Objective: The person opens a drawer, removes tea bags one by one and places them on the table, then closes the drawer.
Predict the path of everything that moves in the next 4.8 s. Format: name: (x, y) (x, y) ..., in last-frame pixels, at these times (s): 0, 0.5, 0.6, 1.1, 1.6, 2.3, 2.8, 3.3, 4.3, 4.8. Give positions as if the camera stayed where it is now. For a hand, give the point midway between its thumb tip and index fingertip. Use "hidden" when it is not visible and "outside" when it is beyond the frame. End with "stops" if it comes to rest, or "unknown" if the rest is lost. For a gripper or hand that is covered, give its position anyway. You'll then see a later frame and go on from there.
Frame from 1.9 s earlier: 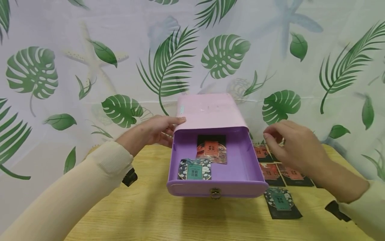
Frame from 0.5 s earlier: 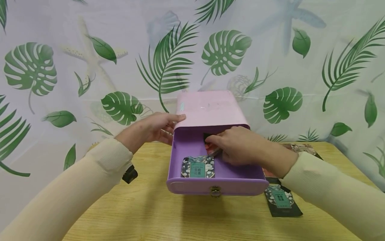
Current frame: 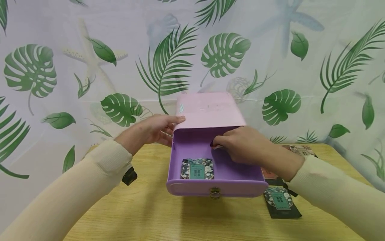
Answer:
red and black tea bag: (216, 144) (226, 138) (228, 139) (259, 135) (289, 136) (304, 153) (301, 159) (312, 180) (311, 201) (312, 207)
right hand: (221, 145) (226, 136) (229, 135) (267, 134) (284, 123) (293, 127) (291, 131) (299, 155) (297, 176) (294, 170)

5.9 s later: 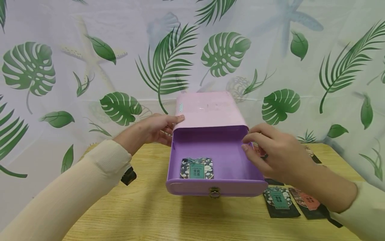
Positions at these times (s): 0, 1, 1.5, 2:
green floral tea bag: (197, 171) (197, 171) (200, 168) (204, 164)
right hand: (245, 144) (208, 164) (208, 163) (214, 159)

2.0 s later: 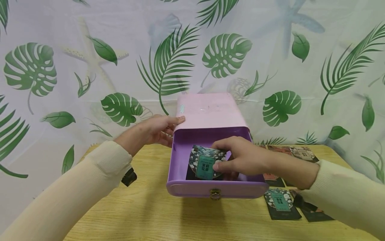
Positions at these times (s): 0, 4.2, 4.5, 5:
green floral tea bag: (205, 165) (348, 204) stops

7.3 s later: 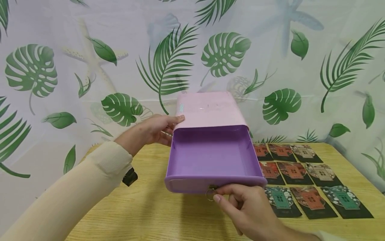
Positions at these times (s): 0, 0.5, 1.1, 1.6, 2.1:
purple plastic drawer: (214, 161) (214, 154) (214, 149) (214, 145) (213, 143)
right hand: (218, 191) (219, 179) (220, 169) (221, 164) (220, 156)

